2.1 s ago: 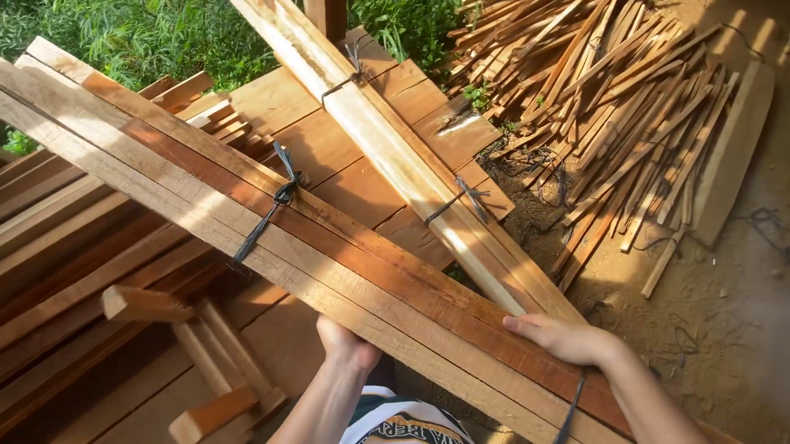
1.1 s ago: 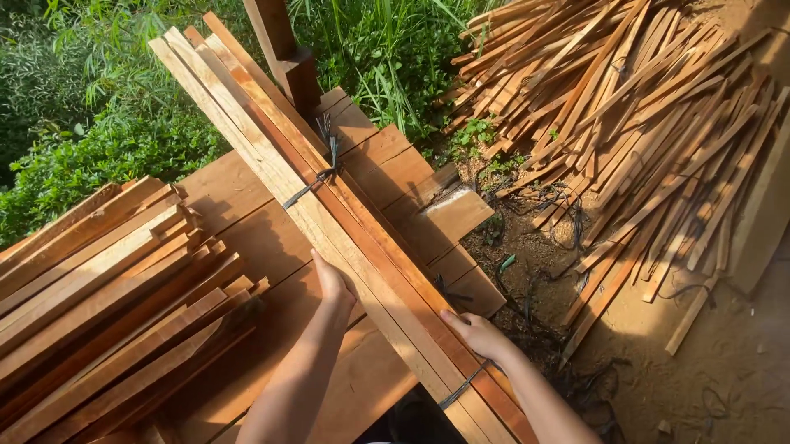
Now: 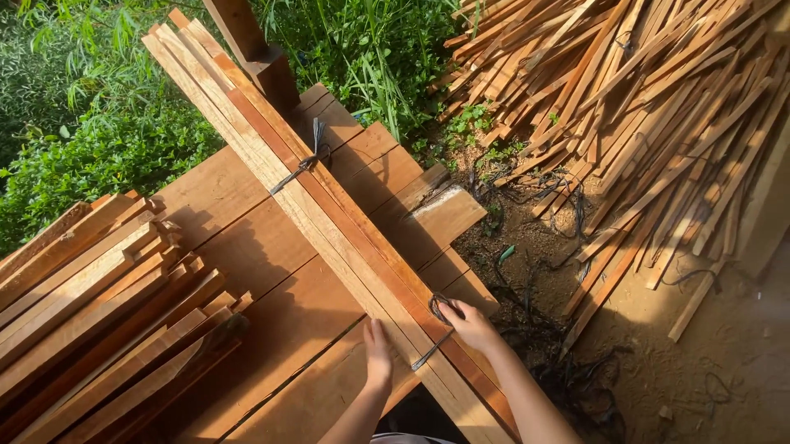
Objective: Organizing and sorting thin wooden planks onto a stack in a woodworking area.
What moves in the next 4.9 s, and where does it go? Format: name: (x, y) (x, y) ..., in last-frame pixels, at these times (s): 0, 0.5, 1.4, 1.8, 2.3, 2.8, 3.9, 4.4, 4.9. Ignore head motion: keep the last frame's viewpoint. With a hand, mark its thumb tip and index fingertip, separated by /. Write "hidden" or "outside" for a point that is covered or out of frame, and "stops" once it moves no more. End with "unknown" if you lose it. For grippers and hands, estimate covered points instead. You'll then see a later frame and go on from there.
tied bundle of wooden planks: (364, 257) (373, 247) (373, 245) (368, 242) (397, 263) stops
left hand: (374, 321)/(367, 323) (398, 320)/(399, 315) (408, 319)/(406, 323) (414, 310)/(406, 313) (360, 316)/(351, 307) (254, 398)/(239, 371) outside outside outside
right hand: (442, 305)/(446, 307) (460, 329)/(463, 328) (452, 309)/(459, 293) (443, 296)/(450, 298) (471, 289)/(474, 280) (403, 364)/(404, 335) outside outside outside

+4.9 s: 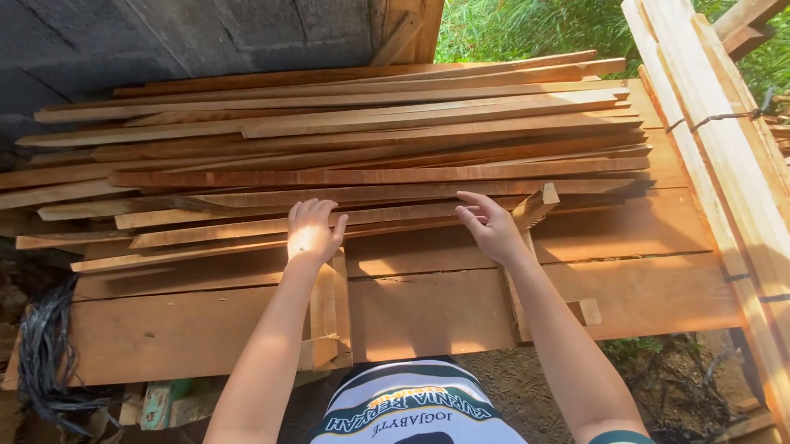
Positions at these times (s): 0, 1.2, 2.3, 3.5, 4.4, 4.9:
reddish-brown thin plank: (383, 175) (373, 188) (374, 179) (362, 254) (395, 297) (398, 313)
left hand: (345, 218)/(335, 205) (364, 197)/(351, 171) (359, 184)/(346, 168) (383, 256)/(373, 243) (383, 305)/(374, 293) (385, 321)/(375, 308)
right hand: (462, 212)/(458, 195) (421, 187)/(427, 168) (440, 178)/(440, 161) (432, 251)/(436, 233) (439, 294)/(439, 282) (442, 314)/(441, 301)

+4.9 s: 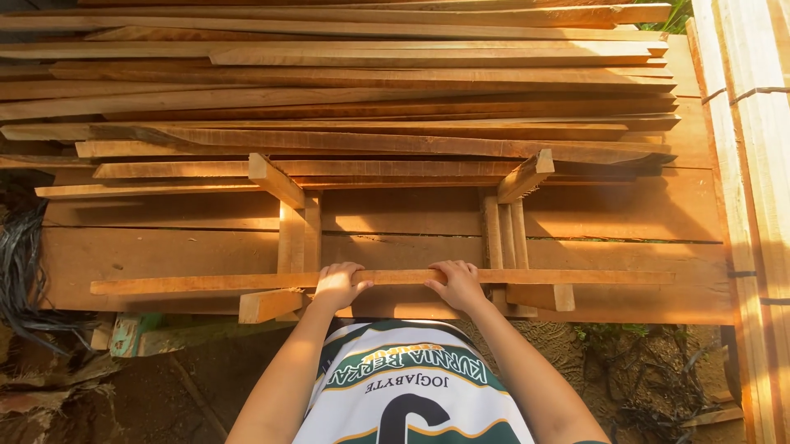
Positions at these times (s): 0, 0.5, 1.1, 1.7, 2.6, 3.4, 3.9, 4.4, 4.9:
thin plank with dark tapered ends: (389, 143) (389, 143) (389, 143) (389, 143) (388, 138) (387, 97) (385, 192) (390, 215) (385, 249)
left hand: (370, 284)/(362, 270) (370, 286)/(363, 274) (369, 285)/(361, 274) (369, 283)/(361, 273) (350, 151)/(340, 127) (371, 124)/(368, 87) (384, 208)/(381, 190) (384, 228)/(383, 211) (386, 263)/(383, 245)
right hand: (429, 284)/(431, 270) (428, 286)/(432, 269) (428, 287)/(431, 275) (427, 284)/(431, 275) (416, 152)/(426, 123) (416, 113)/(418, 82) (416, 202)/(417, 181) (411, 222)/(410, 205) (408, 254)/(413, 243)

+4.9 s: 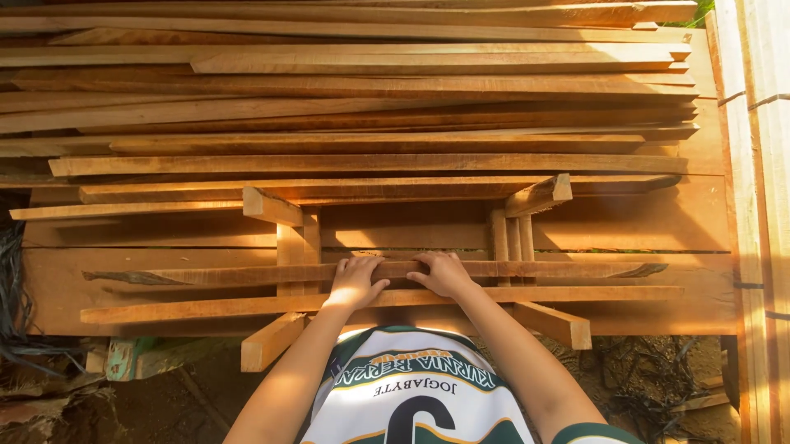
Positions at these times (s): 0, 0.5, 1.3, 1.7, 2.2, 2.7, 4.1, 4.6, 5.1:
reddish-brown thin plank: (389, 297) (386, 301) (383, 263) (385, 259) (385, 259) (385, 259) (385, 287) stops
thin plank with dark tapered ends: (385, 269) (384, 285) (388, 259) (390, 299) stops
left hand: (386, 282)/(382, 261) (385, 315)/(379, 276) (386, 272)/(378, 245) (392, 309)/(385, 290) (388, 313)/(372, 296) (387, 312)/(371, 293) (383, 313)/(369, 278) stops
right hand: (409, 274)/(413, 260) (404, 320)/(413, 274) (402, 276)/(413, 250) (411, 310)/(422, 290) (411, 312)/(423, 296) (410, 311)/(422, 293) (400, 292)/(418, 283) stops

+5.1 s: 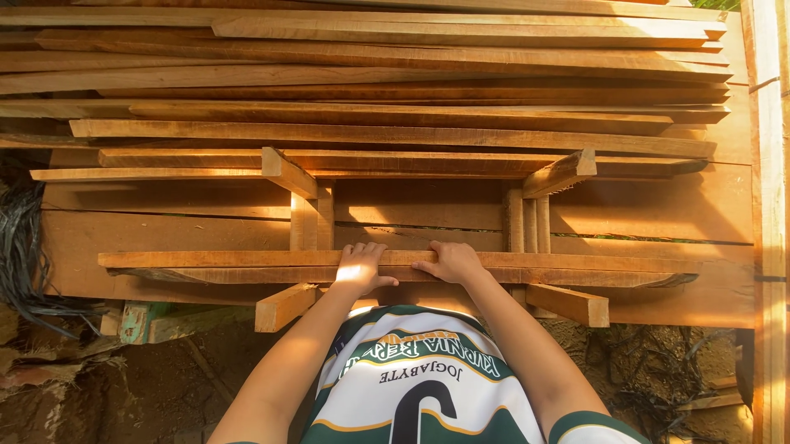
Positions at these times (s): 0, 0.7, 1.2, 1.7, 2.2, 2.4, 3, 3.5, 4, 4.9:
right hand: (416, 265)/(432, 256) (415, 264)/(432, 257) (417, 265)/(434, 257) (419, 263)/(433, 256) (416, 267)/(432, 253) (417, 267)/(427, 248) (415, 262)/(428, 252) (417, 271)/(436, 259) (414, 267)/(427, 252) (405, 283)/(428, 258)

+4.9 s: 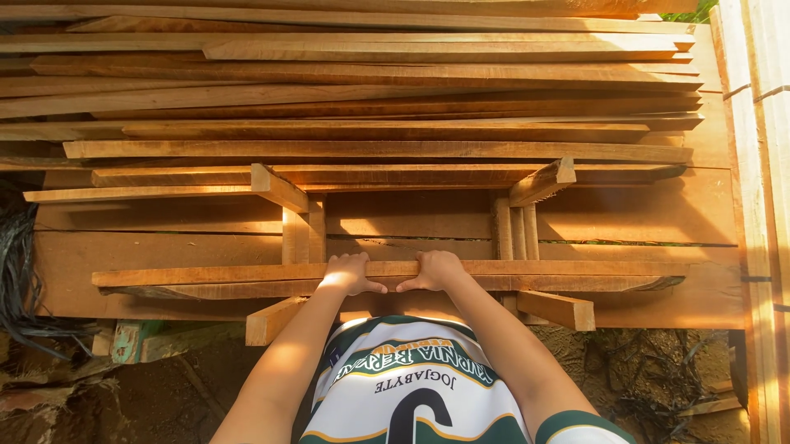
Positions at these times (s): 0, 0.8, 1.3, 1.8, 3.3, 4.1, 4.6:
light brown thin plank: (383, 149) (383, 149) (383, 149) (386, 147) (382, 201) (394, 218) (397, 249)
left hand: (387, 291)/(366, 265) (374, 172)/(360, 142) (371, 173)/(355, 151) (363, 159)/(345, 136) (370, 217)/(367, 188) (380, 228)/(378, 209) (384, 263)/(376, 240)
right hand: (398, 292)/(420, 265) (431, 168)/(446, 137) (429, 170)/(447, 137) (430, 156)/(447, 130) (429, 206)/(448, 195) (413, 223)/(425, 206) (411, 246)/(421, 237)

